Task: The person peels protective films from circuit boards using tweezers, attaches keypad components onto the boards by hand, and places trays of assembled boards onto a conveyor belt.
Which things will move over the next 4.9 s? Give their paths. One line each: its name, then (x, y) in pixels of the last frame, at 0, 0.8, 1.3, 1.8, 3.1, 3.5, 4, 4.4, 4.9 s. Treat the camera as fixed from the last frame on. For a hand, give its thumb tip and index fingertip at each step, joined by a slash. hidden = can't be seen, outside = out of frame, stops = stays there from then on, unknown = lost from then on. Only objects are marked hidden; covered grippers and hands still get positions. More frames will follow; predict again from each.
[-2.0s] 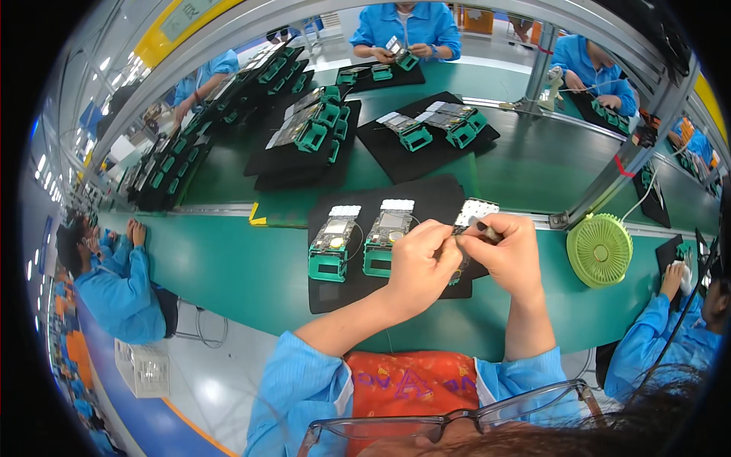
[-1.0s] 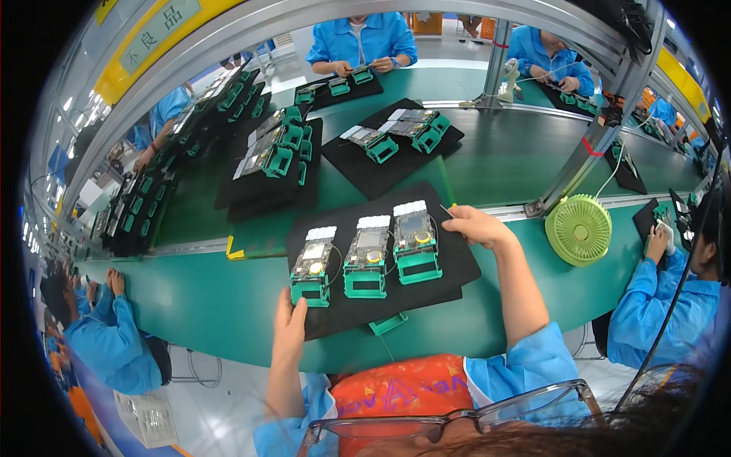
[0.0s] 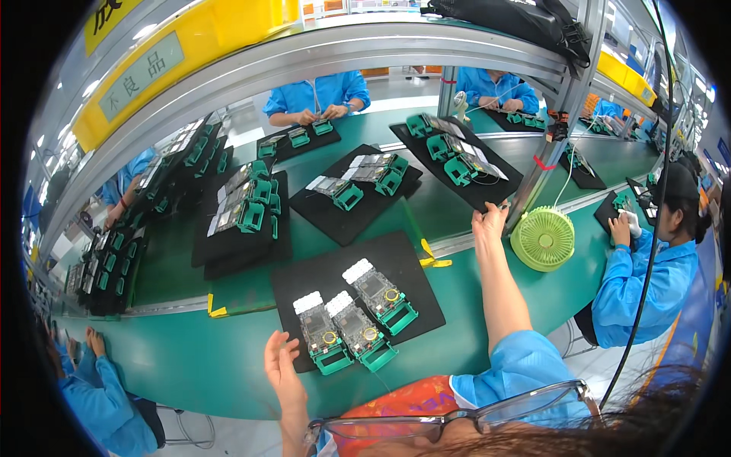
black foam tray: (457, 162) (453, 179) stops
circuit board with keypad and green frame: (321, 332) (321, 332) (319, 337) (277, 346) (318, 338) (320, 337) (326, 334) (305, 317) (301, 312)
circuit board with keypad and green frame: (380, 296) (380, 296) (380, 296) (380, 296) (380, 296) (380, 296) (380, 296) (374, 296) (406, 290)
left hand: (283, 349)/(279, 331) (293, 348)/(281, 332) (318, 345)/(302, 325) (270, 351)/(268, 335) (319, 353)/(319, 346) (320, 351)/(318, 346) (323, 347)/(320, 343) (292, 307)/(290, 300) (365, 338)/(342, 320)
right hand: (484, 202)/(501, 192) (484, 252)/(477, 241) (396, 326)/(389, 322) (338, 364)/(339, 362) (329, 347)/(329, 347) (330, 346)/(331, 345) (333, 342)/(336, 341) (380, 285)/(381, 268) (411, 288)/(413, 267)

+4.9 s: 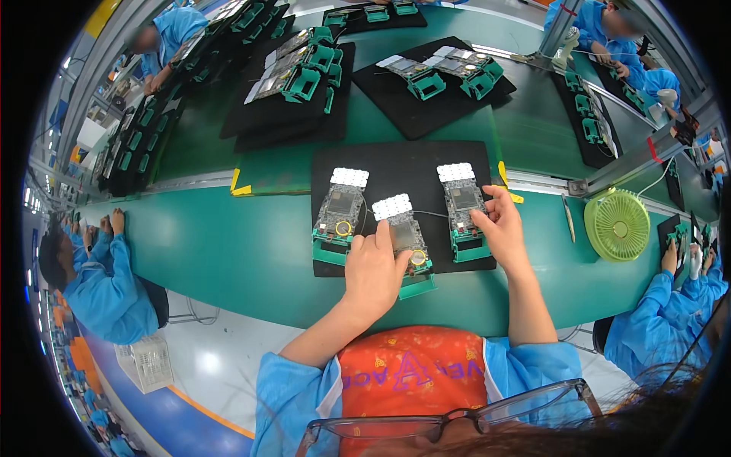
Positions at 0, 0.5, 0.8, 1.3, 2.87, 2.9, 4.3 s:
circuit board with keypad and green frame: (404, 242) (397, 254) (381, 254) (387, 250) (369, 263) (369, 263) (411, 254)
circuit board with keypad and green frame: (465, 211) (469, 208) (453, 219) (504, 231) (450, 217) stops
left hand: (405, 254)/(385, 227) (390, 262)/(381, 231) (373, 261)/(365, 234) (382, 264)/(375, 239) (349, 268)/(346, 245) (351, 267)/(349, 247) (387, 265)/(389, 259)
right hand: (473, 214)/(482, 190) (481, 209)/(488, 187) (469, 217)/(472, 193) (520, 225)/(511, 185) (411, 251)/(414, 249) (417, 241)/(420, 239) (404, 264)/(408, 266)

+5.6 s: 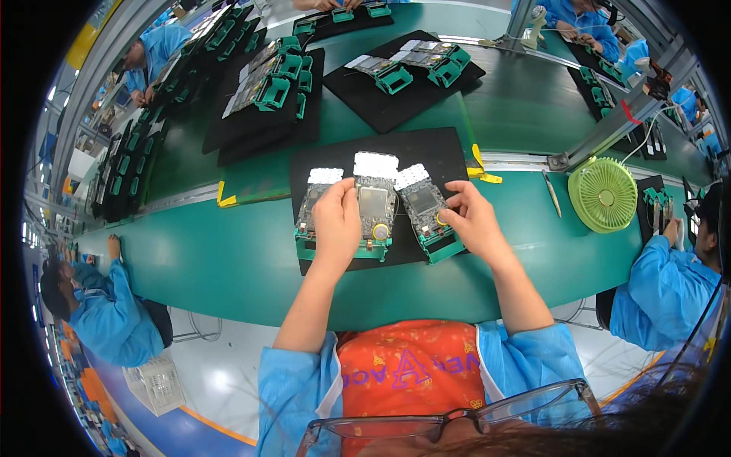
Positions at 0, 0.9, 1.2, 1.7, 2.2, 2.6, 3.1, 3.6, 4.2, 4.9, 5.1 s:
black foam tray: (383, 197) (383, 197) (383, 197) (383, 197) (383, 197) (383, 197) (383, 197) (383, 197) (383, 197) (414, 214) (434, 167)
circuit board with keypad and green frame: (427, 211) (427, 253) (414, 251) (413, 235) (413, 234) (416, 235) (419, 237) (431, 235) (535, 91) stops
left hand: (351, 191)/(352, 181) (411, 252)/(416, 239) (396, 250)/(400, 236) (399, 245)/(403, 235) (399, 246)/(404, 234) (401, 246)/(406, 238) (402, 244)/(406, 239) (415, 245)/(415, 238) (377, 202)/(366, 179) (293, 234)/(302, 220) (282, 218)/(302, 195)
right hand: (446, 210)/(451, 186) (473, 214)/(467, 207) (466, 215)/(459, 209) (414, 242)/(416, 240) (414, 242)/(416, 239) (420, 240)/(421, 237) (420, 245)/(423, 242) (427, 246)/(432, 244) (460, 202)/(468, 188) (494, 216)/(486, 186) (512, 200)/(510, 165)

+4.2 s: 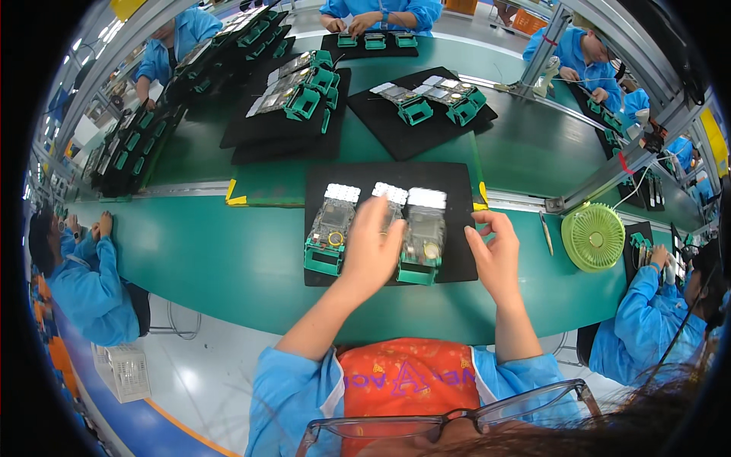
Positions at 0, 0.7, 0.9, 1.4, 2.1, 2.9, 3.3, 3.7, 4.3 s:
black foam tray: (391, 223) (424, 238) (444, 197) (535, 132) (555, 147) stops
black foam tray: (421, 112) (421, 112) (421, 112) (421, 112) (423, 94) (430, 156) (417, 216) (409, 226) (409, 226)
black foam tray: hidden hidden hidden hidden (431, 133) (431, 203) (414, 269) (411, 293) (411, 293)
circuit board with keypad and green frame: (403, 103) (403, 103) (403, 103) (403, 103) (403, 103) (403, 103) (403, 103) (385, 211) (347, 252)
left hand: (394, 223)/(388, 200) (304, 242)/(313, 230) (300, 224)/(321, 205) (357, 243)/(368, 238) (379, 259)/(384, 247) (354, 246)/(351, 226) (321, 210)/(305, 188) (373, 197)/(345, 173) (335, 252)/(337, 212)
right hand: (470, 233)/(478, 221) (496, 250)/(491, 221) (514, 237)/(516, 205) (550, 174)/(563, 167) (419, 168)/(427, 141) (417, 239)/(414, 214) (362, 290)/(364, 276) (368, 333)/(364, 329) (383, 268)/(387, 260)

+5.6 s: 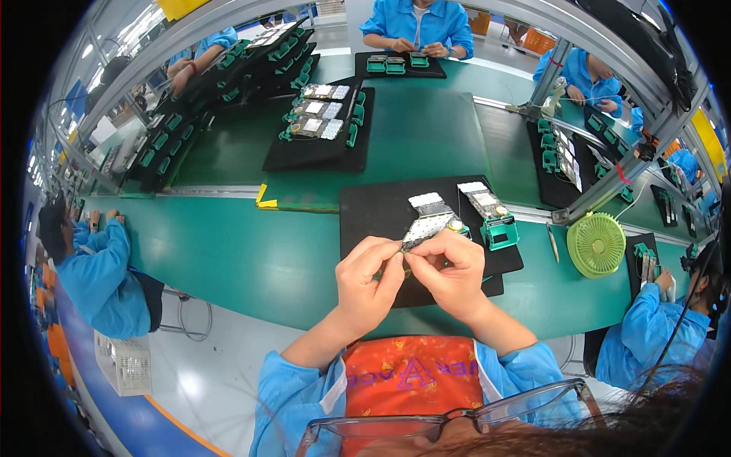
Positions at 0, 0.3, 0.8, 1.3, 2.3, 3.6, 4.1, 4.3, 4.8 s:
circuit board with keypad and green frame: (418, 242) (420, 235) (384, 231) stops
circuit board with keypad and green frame: (437, 215) (437, 215) (437, 215) (447, 228) (447, 219) (474, 216) stops
left hand: (397, 256)/(400, 248) (397, 254)/(399, 246) (363, 218)/(365, 208) (433, 225)/(408, 190) (422, 229)/(421, 209) (440, 233)/(442, 225) stops
right hand: (412, 254)/(417, 256) (410, 253)/(415, 251) (452, 221)/(454, 206) (499, 208)/(502, 190) (483, 198)/(480, 194) (455, 231)/(460, 231) stops

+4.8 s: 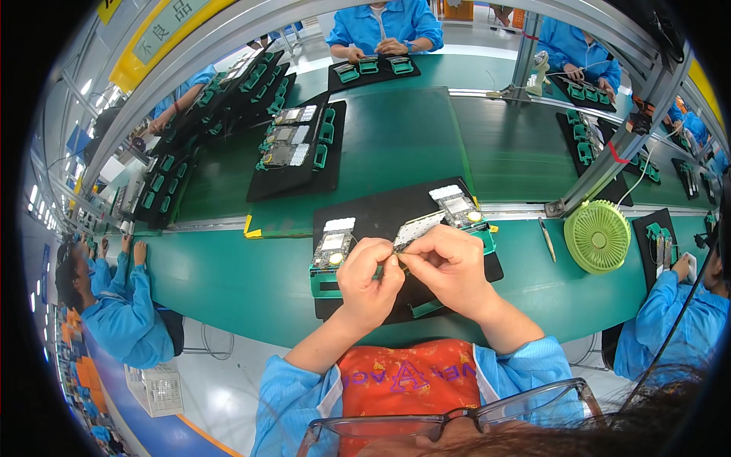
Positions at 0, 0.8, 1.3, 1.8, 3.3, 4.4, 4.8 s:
circuit board with keypad and green frame: (416, 240) (402, 233) hidden hidden (390, 233) stops
circuit board with keypad and green frame: (463, 217) (460, 219) (412, 221) (410, 245) (424, 238) (451, 220) (451, 220)
left hand: (392, 257)/(391, 252) (385, 236)/(374, 205) (406, 222)/(403, 202) (399, 253)/(406, 232) (401, 254)/(403, 247) (376, 222)/(358, 190) (296, 261)/(285, 238)
right hand: (407, 254)/(412, 253) (473, 207)/(481, 186) (436, 226)/(434, 200) (452, 194)/(454, 188) (418, 250)/(421, 250) (436, 255)/(443, 237) (403, 298)/(391, 285)

